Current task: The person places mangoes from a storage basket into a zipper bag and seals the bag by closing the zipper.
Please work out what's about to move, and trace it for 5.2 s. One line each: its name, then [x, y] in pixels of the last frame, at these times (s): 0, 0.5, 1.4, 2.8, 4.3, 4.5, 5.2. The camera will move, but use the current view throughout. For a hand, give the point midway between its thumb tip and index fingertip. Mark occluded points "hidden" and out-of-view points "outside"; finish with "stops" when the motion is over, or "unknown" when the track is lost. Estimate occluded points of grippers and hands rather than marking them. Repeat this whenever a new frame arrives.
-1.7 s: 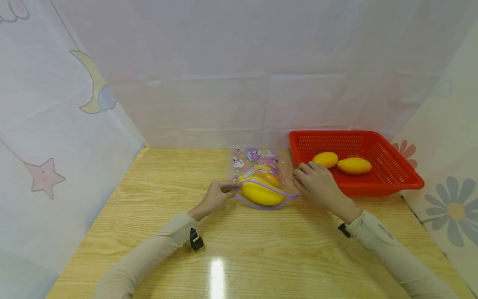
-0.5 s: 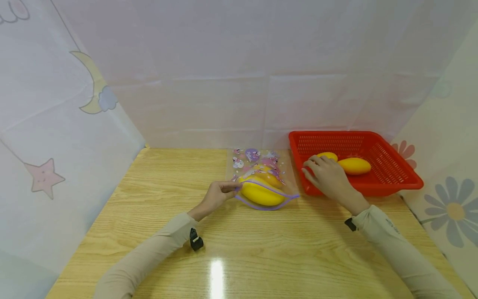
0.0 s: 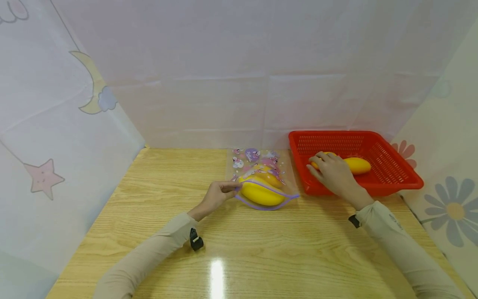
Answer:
right hand: [315, 165] [320, 164] [328, 163] [340, 160] [354, 164] stops

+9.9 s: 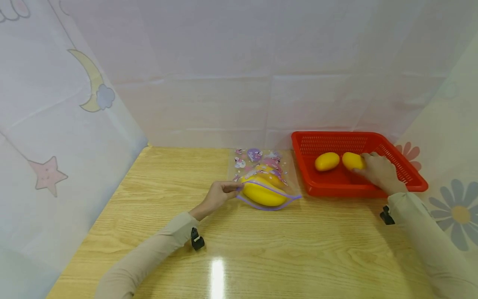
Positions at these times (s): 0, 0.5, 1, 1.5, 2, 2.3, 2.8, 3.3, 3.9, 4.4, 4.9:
large yellow mango: [356, 162] [355, 161] [354, 160] [353, 158] [350, 157] [348, 156] [346, 154] [341, 153] [338, 153] [332, 153] [330, 154]
right hand: [362, 163] [363, 162] [363, 161] [362, 159] [359, 159] [357, 158] [354, 156] [349, 155] [346, 155] [342, 156] [338, 157]

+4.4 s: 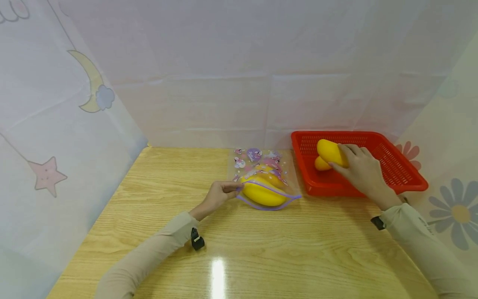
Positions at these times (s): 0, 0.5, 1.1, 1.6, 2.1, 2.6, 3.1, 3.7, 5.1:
large yellow mango: [332, 153] [330, 154] [326, 155] [322, 156] [318, 158] [315, 159] [308, 163] [301, 168] [281, 185]
right hand: [342, 156] [338, 156] [334, 158] [330, 159] [327, 161] [324, 163] [316, 167] [309, 173] [290, 190]

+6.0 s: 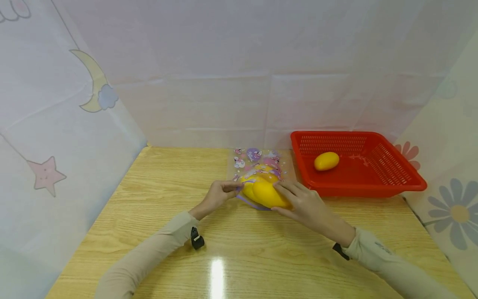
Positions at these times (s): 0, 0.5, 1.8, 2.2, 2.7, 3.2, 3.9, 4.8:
large yellow mango: [270, 194] [265, 198] [264, 207] [263, 205] [261, 201] [260, 199] stops
right hand: [279, 199] [275, 204] [270, 209] [269, 207] [267, 204] [266, 203] stops

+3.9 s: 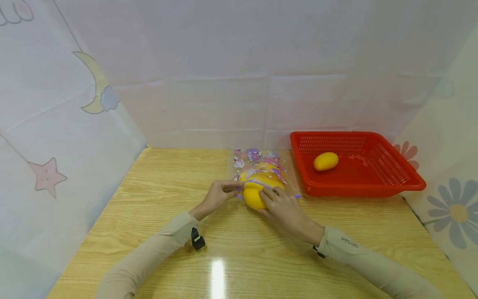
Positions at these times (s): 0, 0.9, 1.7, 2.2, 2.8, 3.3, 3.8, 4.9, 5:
right hand: [264, 203] [263, 204] [267, 200] [268, 201] [269, 205] [269, 205] [271, 204] [278, 200] [278, 200]

